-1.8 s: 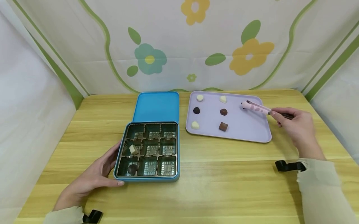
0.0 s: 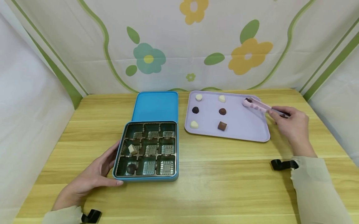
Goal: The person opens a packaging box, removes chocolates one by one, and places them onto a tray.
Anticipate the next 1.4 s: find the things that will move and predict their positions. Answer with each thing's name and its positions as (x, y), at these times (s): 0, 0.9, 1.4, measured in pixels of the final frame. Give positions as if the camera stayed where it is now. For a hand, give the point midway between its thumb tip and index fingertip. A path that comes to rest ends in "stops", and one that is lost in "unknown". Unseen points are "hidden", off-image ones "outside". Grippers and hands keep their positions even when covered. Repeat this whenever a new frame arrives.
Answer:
pink-tipped metal tongs: (265, 108) (235, 102) (196, 114)
right hand: (273, 109) (242, 103) (201, 115)

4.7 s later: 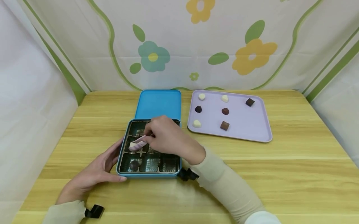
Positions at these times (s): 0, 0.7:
pink-tipped metal tongs: (145, 140) (164, 128)
white square chocolate: (133, 145) (141, 133)
right hand: (142, 141) (169, 127)

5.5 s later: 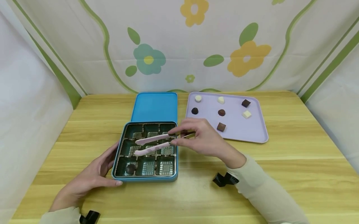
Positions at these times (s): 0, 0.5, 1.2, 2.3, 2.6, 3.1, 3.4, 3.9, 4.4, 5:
pink-tipped metal tongs: (166, 140) (154, 148) (138, 154) (139, 150) (138, 152) (136, 156) (137, 155) (138, 153) (138, 153) (137, 151)
right hand: (170, 140) (155, 149) (138, 154) (139, 149) (138, 151) (134, 156) (136, 153) (137, 151) stops

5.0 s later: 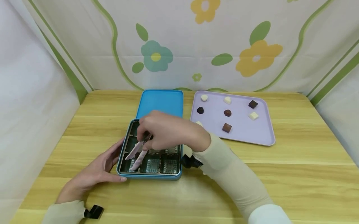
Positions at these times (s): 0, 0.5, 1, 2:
pink-tipped metal tongs: (142, 149) (141, 152) (146, 148) (152, 144)
right hand: (141, 148) (140, 151) (147, 146) (156, 140)

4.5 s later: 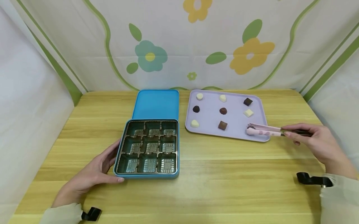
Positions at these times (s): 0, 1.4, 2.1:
pink-tipped metal tongs: (278, 131) (258, 128) (234, 144)
right hand: (288, 131) (268, 128) (241, 145)

